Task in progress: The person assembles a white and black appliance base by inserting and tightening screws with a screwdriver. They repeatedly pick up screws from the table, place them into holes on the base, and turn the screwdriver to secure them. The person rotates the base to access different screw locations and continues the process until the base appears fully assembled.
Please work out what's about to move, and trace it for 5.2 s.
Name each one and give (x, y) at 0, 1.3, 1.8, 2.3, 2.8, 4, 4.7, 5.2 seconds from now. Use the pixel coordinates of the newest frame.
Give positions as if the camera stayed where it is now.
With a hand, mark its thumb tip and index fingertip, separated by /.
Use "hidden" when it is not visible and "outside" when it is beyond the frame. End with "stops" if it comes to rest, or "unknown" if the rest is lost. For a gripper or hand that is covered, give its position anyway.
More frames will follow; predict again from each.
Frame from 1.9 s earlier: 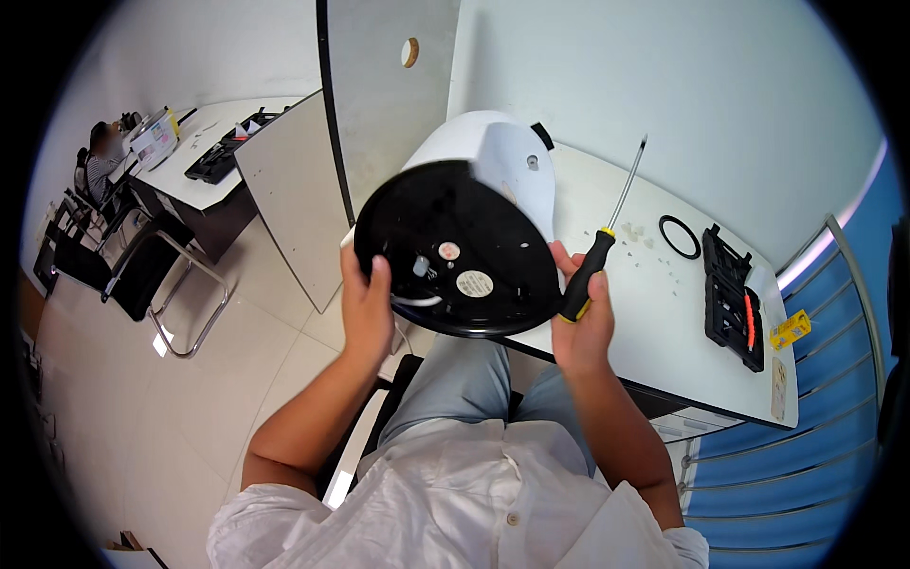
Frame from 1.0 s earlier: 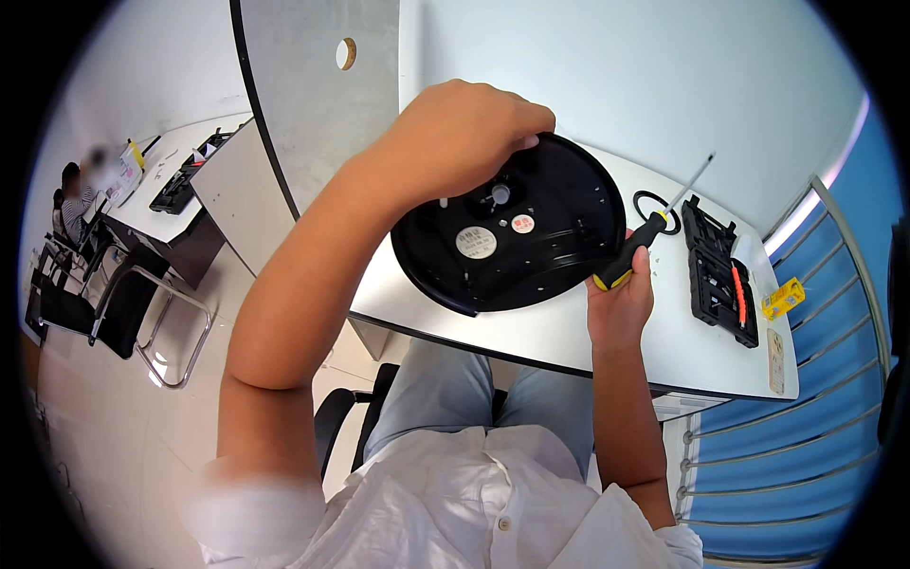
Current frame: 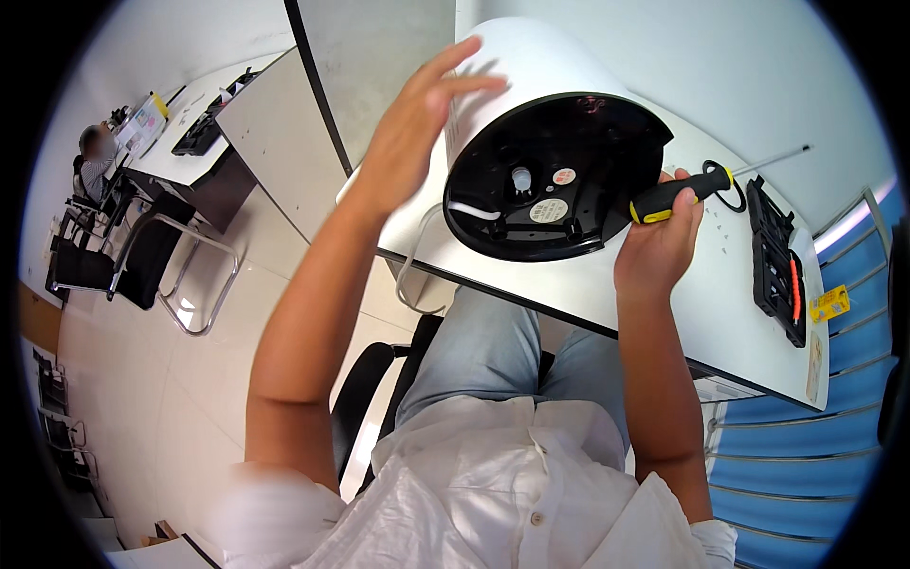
white and black appliance base: (552, 149) (558, 161) (529, 163) (494, 161) (518, 66) (450, 101) (467, 144) (460, 173)
black and yellow screwdriver: (715, 181) (722, 156) (695, 252) (672, 207) (796, 124) (757, 145) (686, 141) (659, 108)
left hand: (452, 98)/(496, 72) (612, 62)/(610, 61) (507, 63)/(519, 36) (335, 87)/(396, 53) (321, 79)/(378, 47) (435, 261)/(281, 88) (468, 204)/(373, 96) (481, 217)/(353, 158)
right hand: (690, 192)/(678, 171) (700, 167)/(681, 143) (641, 272)/(655, 255) (612, 224)/(622, 204) (744, 110)/(746, 78) (751, 127)/(709, 90) (672, 115)/(643, 92) (645, 88)/(594, 63)

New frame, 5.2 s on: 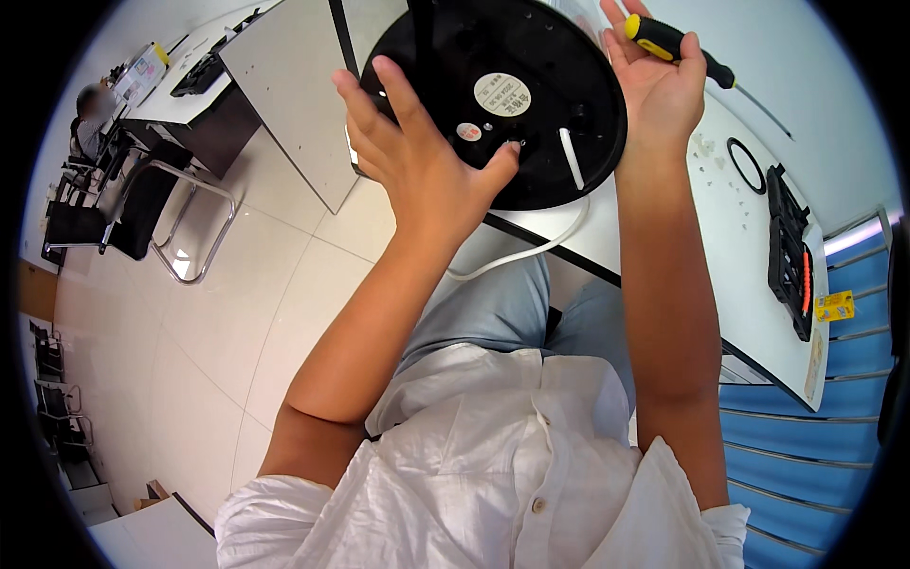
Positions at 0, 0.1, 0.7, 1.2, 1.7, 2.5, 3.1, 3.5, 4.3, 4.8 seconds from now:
white and black appliance base: (495, 97) (497, 92) (628, 94) (591, 79) (596, 93) (639, 91) (639, 94) (642, 89) (647, 79) (653, 84)
black and yellow screwdriver: (705, 67) (706, 73) (725, 173) (762, 159) (745, 185) (715, 224) (710, 225) (718, 222) (790, 222) (802, 120)
left hand: (510, 149)/(379, 65) (508, 145)/(387, 48) (681, 90)/(727, 55) (635, 145)/(665, 149) (556, 165)/(477, 68) (587, 88)/outside (576, 81)/outside (577, 79)/outside (581, 70)/outside (588, 74)/outside
right hand: (694, 44)/(642, 13) (695, 51)/(638, 15) (701, 146)/(683, 115) (733, 154)/(719, 136) (715, 164)/(705, 153) (698, 209)/(686, 200) (696, 212)/(685, 202) (703, 209)/(688, 199) (750, 256)/(769, 226) (767, 129)/(768, 106)

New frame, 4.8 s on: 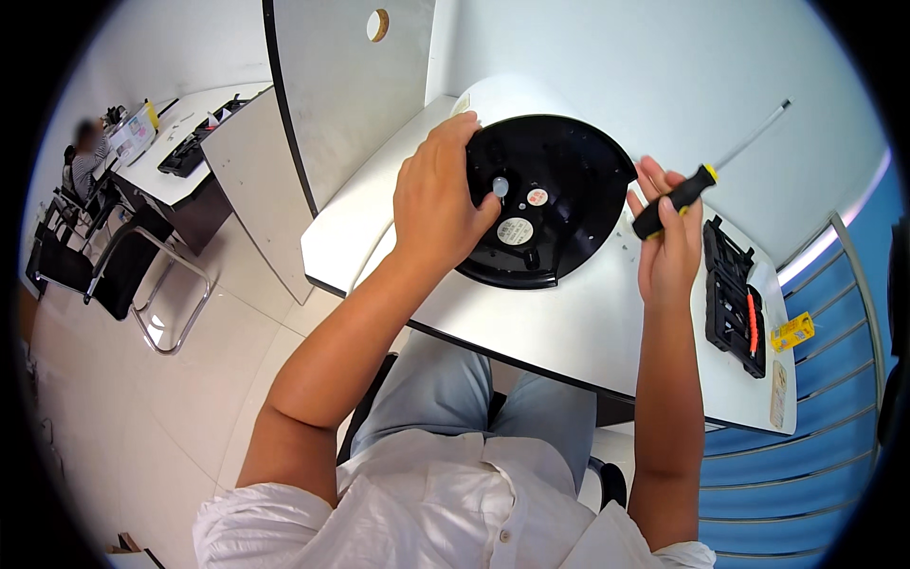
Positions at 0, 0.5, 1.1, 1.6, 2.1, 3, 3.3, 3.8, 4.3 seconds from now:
white and black appliance base: (540, 191) (538, 189) (533, 189) (525, 171) (535, 171) (526, 164) (529, 165) stops
black and yellow screwdriver: (704, 178) (687, 165) (681, 169) (689, 233) (621, 289) (636, 281) (551, 261) (523, 248) (497, 232)
left hand: (486, 190)/(476, 123) (485, 186)/(503, 114) (482, 192)/(495, 120) (478, 166)/(481, 87) (487, 167)/(499, 80) (479, 160)/(486, 75) (478, 162)/(485, 77) (480, 169)/(488, 81) (483, 168)/(492, 85)
right hand: (665, 200)/(669, 175) (658, 187)/(651, 160) (655, 190)/(648, 164) (652, 291)/(680, 237) (629, 366)/(674, 351) (655, 381)/(733, 408) (560, 351)/(585, 408) (539, 342)/(535, 387) (502, 330)/(475, 365)

